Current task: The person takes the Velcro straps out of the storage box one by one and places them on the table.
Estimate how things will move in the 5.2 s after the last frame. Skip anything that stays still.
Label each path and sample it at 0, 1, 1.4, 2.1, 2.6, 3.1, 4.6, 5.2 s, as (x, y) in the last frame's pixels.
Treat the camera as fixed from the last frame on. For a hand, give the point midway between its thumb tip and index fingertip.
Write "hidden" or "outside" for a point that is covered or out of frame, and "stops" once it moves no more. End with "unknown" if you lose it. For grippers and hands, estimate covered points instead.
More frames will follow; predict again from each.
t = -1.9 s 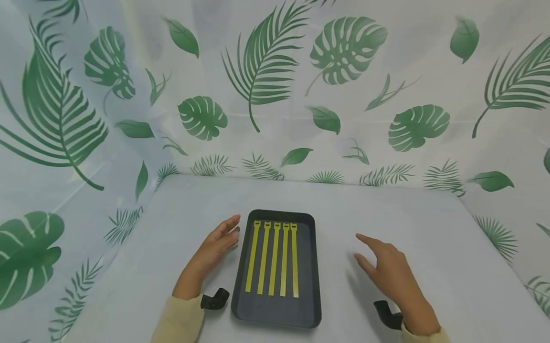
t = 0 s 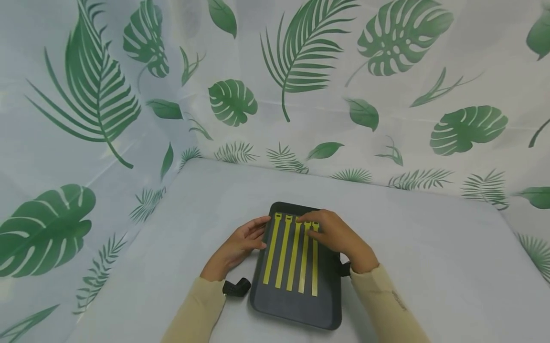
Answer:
yellow Velcro strap: (272, 249) (272, 249) (272, 249) (274, 243) (282, 237) (283, 236) (359, 239) (363, 261)
right hand: (310, 227) (286, 230) (284, 232) (284, 233) (292, 229) (301, 232) (370, 255) (372, 264)

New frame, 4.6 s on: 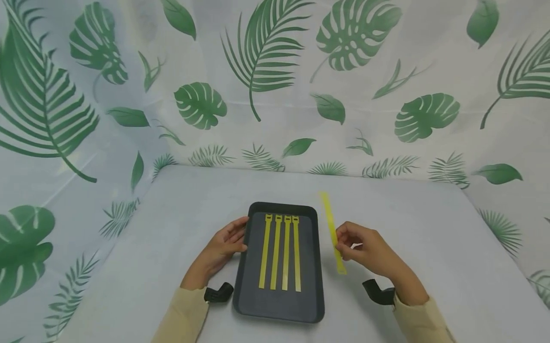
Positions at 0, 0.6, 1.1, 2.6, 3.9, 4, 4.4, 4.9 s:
yellow Velcro strap: (333, 232) (339, 252) (338, 262) stops
right hand: (344, 246) (348, 254) (348, 262) (329, 244) (291, 230) (288, 231) (279, 233) (275, 235)

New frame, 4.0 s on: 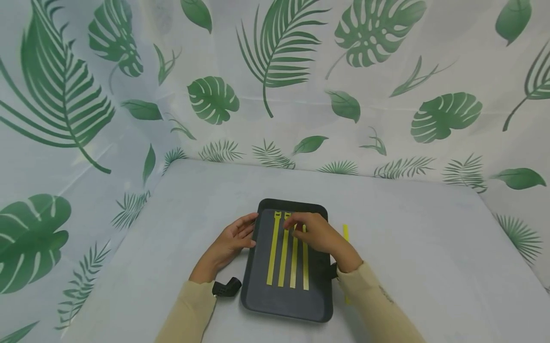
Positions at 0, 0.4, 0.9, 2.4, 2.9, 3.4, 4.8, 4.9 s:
yellow Velcro strap: (273, 248) (273, 248) (273, 248) (274, 248) (274, 243) (279, 230) (323, 220) (327, 221)
right hand: (298, 229) (289, 231) (284, 233) (281, 236) (284, 232) (287, 228) (329, 221) (333, 220)

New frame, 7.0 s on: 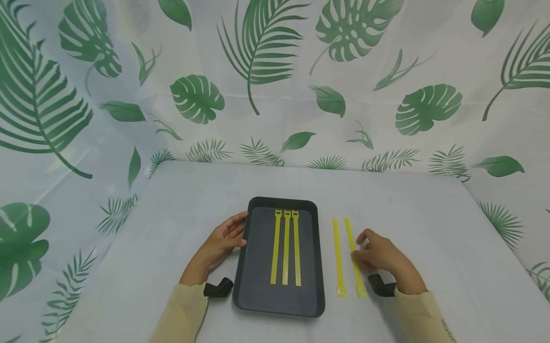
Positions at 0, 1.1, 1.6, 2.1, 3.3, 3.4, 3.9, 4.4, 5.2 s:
yellow Velcro strap: (276, 247) (276, 247) (276, 247) (276, 247) (276, 247) (275, 246) (273, 244) (273, 238) (285, 228)
right hand: (364, 249) (340, 235) (323, 232) (303, 232) (282, 232) (281, 233) (278, 236) (281, 233) (294, 227)

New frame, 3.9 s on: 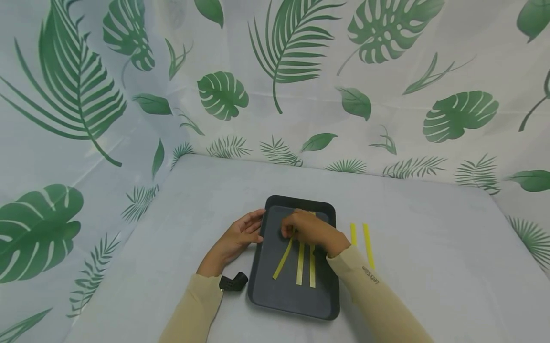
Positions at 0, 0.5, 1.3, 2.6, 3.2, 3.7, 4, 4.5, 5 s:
yellow Velcro strap: (290, 244) (290, 238) (303, 229) (368, 231) (387, 250) (389, 264) stops
right hand: (295, 236) (298, 234) (312, 229) (373, 228) (394, 242) (396, 251) (395, 254) (393, 250) (381, 244)

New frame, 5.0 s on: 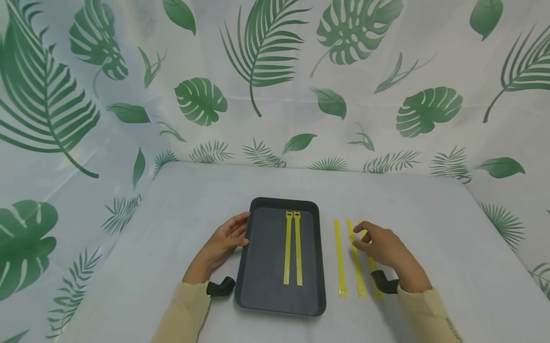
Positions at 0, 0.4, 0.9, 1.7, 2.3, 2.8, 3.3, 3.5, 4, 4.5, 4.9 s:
yellow Velcro strap: (288, 247) (288, 247) (288, 247) (288, 247) (288, 247) (287, 248) (286, 247) (286, 246) (284, 242) (278, 230) (283, 224)
right hand: (363, 238) (350, 234) (328, 227) (294, 232) (294, 236) (294, 239) (296, 239) (295, 240) (293, 239) (286, 228) (290, 225)

